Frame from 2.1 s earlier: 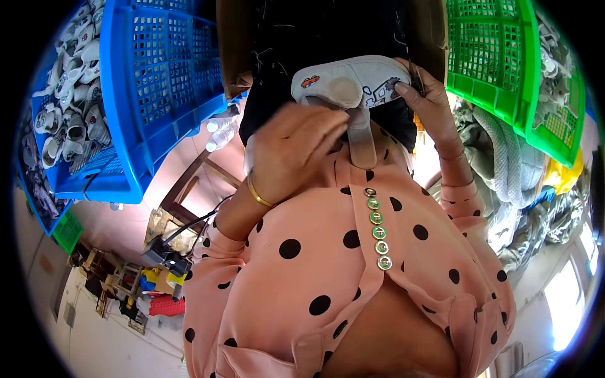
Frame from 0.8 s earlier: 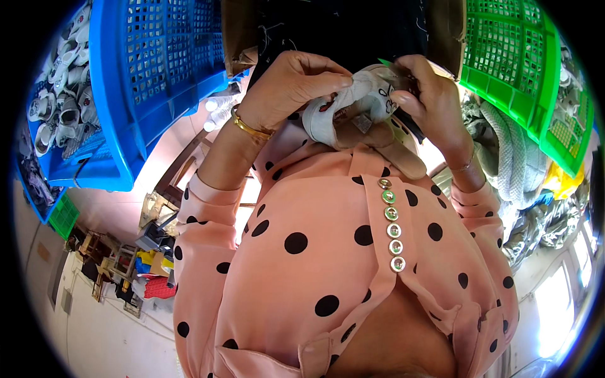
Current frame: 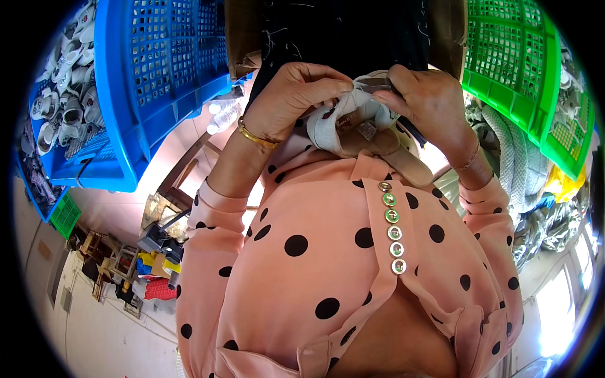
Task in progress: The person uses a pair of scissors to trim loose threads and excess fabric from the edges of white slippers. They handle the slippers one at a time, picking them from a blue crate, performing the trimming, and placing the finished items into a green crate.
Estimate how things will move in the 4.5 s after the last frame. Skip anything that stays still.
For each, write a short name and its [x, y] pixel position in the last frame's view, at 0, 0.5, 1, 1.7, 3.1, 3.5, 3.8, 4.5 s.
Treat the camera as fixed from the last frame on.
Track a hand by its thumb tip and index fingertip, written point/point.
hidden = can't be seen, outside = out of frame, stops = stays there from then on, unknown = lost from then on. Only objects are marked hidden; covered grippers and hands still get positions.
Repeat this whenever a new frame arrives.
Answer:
white slipper with cartoon print: [352, 115] [353, 116] [353, 117] [356, 112] [362, 31] [382, 17] [382, 0] [371, 92]
small thread-snipping scissors: [378, 85] [374, 89] [376, 89] [394, 77] [455, 59] [439, 78] [472, 71] [417, 43]
left hand: [345, 87]/[351, 83] [347, 93]/[350, 87] [341, 90]/[348, 83] [352, 88]/[351, 76] [295, 39]/[300, 27] [366, 36]/[365, 20] outside [369, 69]/[335, 85]
right hand: [374, 100]/[395, 83] [370, 101]/[390, 89] [371, 102]/[386, 82] [373, 86]/[376, 84] [412, 55]/[422, 22] [412, 59]/[426, 19] [432, 48]/[455, 15] [400, 63]/[413, 40]

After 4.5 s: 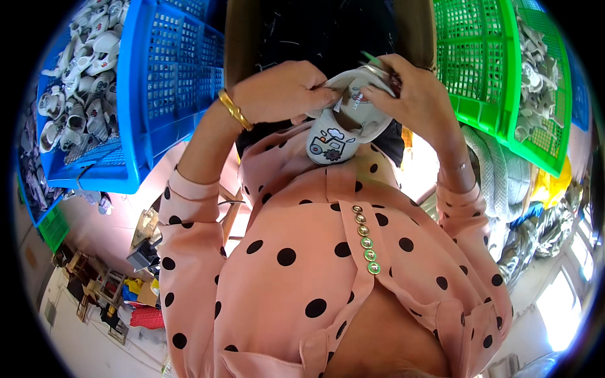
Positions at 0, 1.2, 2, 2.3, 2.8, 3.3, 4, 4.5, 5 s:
white slipper with cartoon print: [345, 115] [348, 126] [345, 133] [343, 134] [345, 140] [358, 104] [357, 83] [345, 74] [337, 33]
small thread-snipping scissors: [382, 70] [398, 93] [378, 99] [374, 100] [387, 91] [402, 82] [402, 79] [398, 72] [392, 64]
left hand: [341, 95]/[315, 111] [359, 95]/[357, 94] [352, 101]/[353, 97] [351, 103]/[355, 99] [357, 112]/[354, 103] [358, 88]/[352, 83] outside [349, 121]/[353, 103] [347, 48]/[353, 29]
right hand: [368, 88]/[380, 68] [394, 105]/[422, 101] [402, 105]/[403, 109] [401, 105]/[400, 110] [390, 112]/[393, 117] [391, 89]/[409, 95] [397, 88]/[402, 87] [365, 93]/[374, 87] [368, 64]/[383, 48]

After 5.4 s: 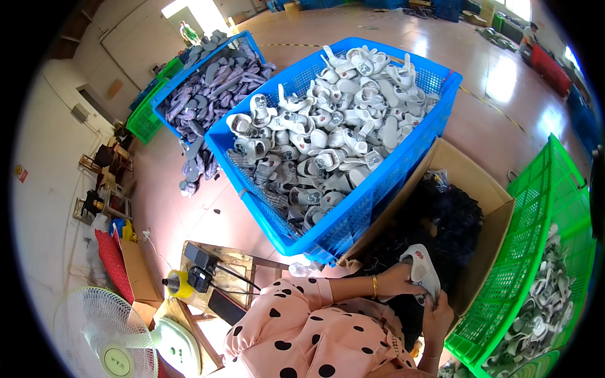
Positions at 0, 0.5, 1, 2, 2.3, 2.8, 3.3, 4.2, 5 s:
white slipper with cartoon print: [423, 272] [431, 271] [558, 301] hidden hidden hidden hidden hidden hidden
small thread-snipping scissors: [436, 302] [451, 296] [515, 296] hidden hidden hidden hidden [427, 304] hidden
white slipper with cartoon print: hidden hidden hidden hidden [314, 198] [390, 207] [403, 310] stops
left hand: [422, 293]/[427, 283] [421, 273]/[417, 268] [326, 158]/[327, 158] [314, 225]/[315, 219] [308, 192]/[306, 187] [361, 201]/[354, 205] [438, 248]/[438, 243] [409, 294]/[415, 288] [403, 311]/[419, 294]
right hand: [427, 299]/[437, 291] [443, 291]/[449, 283] [525, 297]/[513, 279] [454, 282]/[441, 286] [434, 279]/[430, 282] [369, 271]/[376, 247] [406, 301]/[403, 298] [418, 301]/[415, 312] [420, 305]/[416, 311]

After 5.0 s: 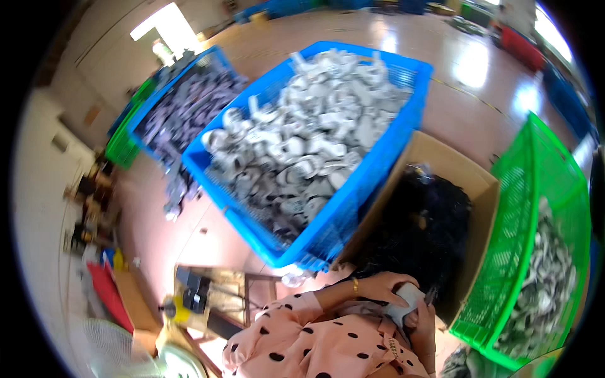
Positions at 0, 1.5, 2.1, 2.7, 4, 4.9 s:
white slipper with cartoon print: [405, 304] [404, 305] [404, 310] [403, 310] [407, 315] [409, 316]
left hand: [404, 307]/[417, 286] [400, 306]/[411, 287] [401, 320]/[414, 298] [401, 321]/[413, 299] [415, 302]/[414, 300] [402, 314]/[409, 305]
right hand: [420, 297]/[418, 304] [413, 306]/[406, 314] [414, 313]/[427, 321] [414, 314]/[428, 319] [412, 313]/[421, 319] [419, 310]/[425, 299]

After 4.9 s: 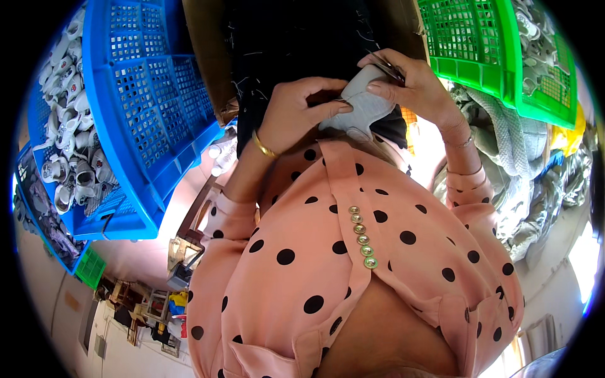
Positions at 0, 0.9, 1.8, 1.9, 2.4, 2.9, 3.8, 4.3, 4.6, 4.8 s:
small thread-snipping scissors: [389, 70] [382, 74] [378, 76] [377, 77] [380, 76] [381, 90] [374, 90] [370, 90] [367, 90] [349, 95]
white slipper with cartoon print: [361, 104] [357, 102] [352, 106] [349, 106] [349, 108] [349, 107] [344, 114] [347, 117] [347, 117] [344, 121]
left hand: [347, 109]/[347, 86] [343, 100]/[338, 79] [331, 105]/[329, 100] [330, 103]/[327, 97] [319, 68]/[330, 66] [350, 73]/[340, 99] [322, 70]/[321, 79] [326, 115]/[328, 106] [324, 112]/[329, 103] [323, 106]/[322, 102]
right hand: [368, 86]/[365, 63] [362, 83]/[375, 70] [358, 88]/[373, 71] [358, 88]/[373, 71] [362, 87]/[375, 71] [360, 93]/[373, 77] [367, 94]/[390, 88] [367, 102]/[392, 92] [363, 102]/[390, 93] [356, 104]/[382, 91]

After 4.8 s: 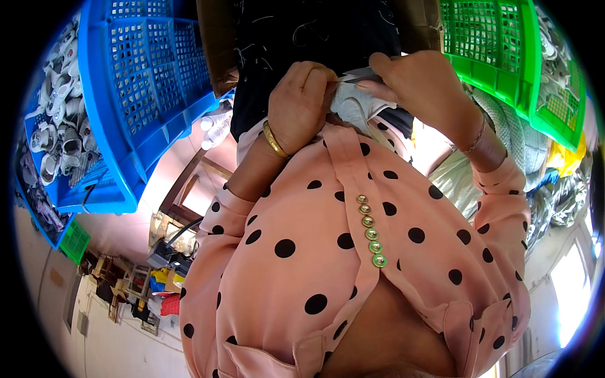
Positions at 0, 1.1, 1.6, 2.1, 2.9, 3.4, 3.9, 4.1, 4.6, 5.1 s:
small thread-snipping scissors: [361, 76] [355, 78] [355, 65] [369, 74] [348, 79] [391, 113] [378, 115] [382, 109] [368, 105] [369, 117]
white slipper with cartoon print: [352, 102] [354, 101] [355, 98] [356, 99] [354, 104] [364, 93] [362, 95] [360, 96] [359, 92] [348, 93]
left hand: [331, 83]/[331, 78] [327, 82]/[326, 79] [328, 86]/[328, 77] [333, 84]/[338, 75] [330, 81]/[330, 76] [343, 120]/[342, 104] [340, 110]/[344, 105] [342, 110]/[339, 104] [344, 109]/[338, 105] [246, 56]/[250, 51]
right hand: [367, 85]/[396, 76] [362, 85]/[382, 69] [361, 77]/[383, 64] [370, 82]/[398, 71] [360, 84]/[380, 70] [373, 127]/[397, 122] [357, 124]/[369, 115] [370, 127]/[399, 115] [372, 120]/[405, 105] [356, 131]/[377, 124]

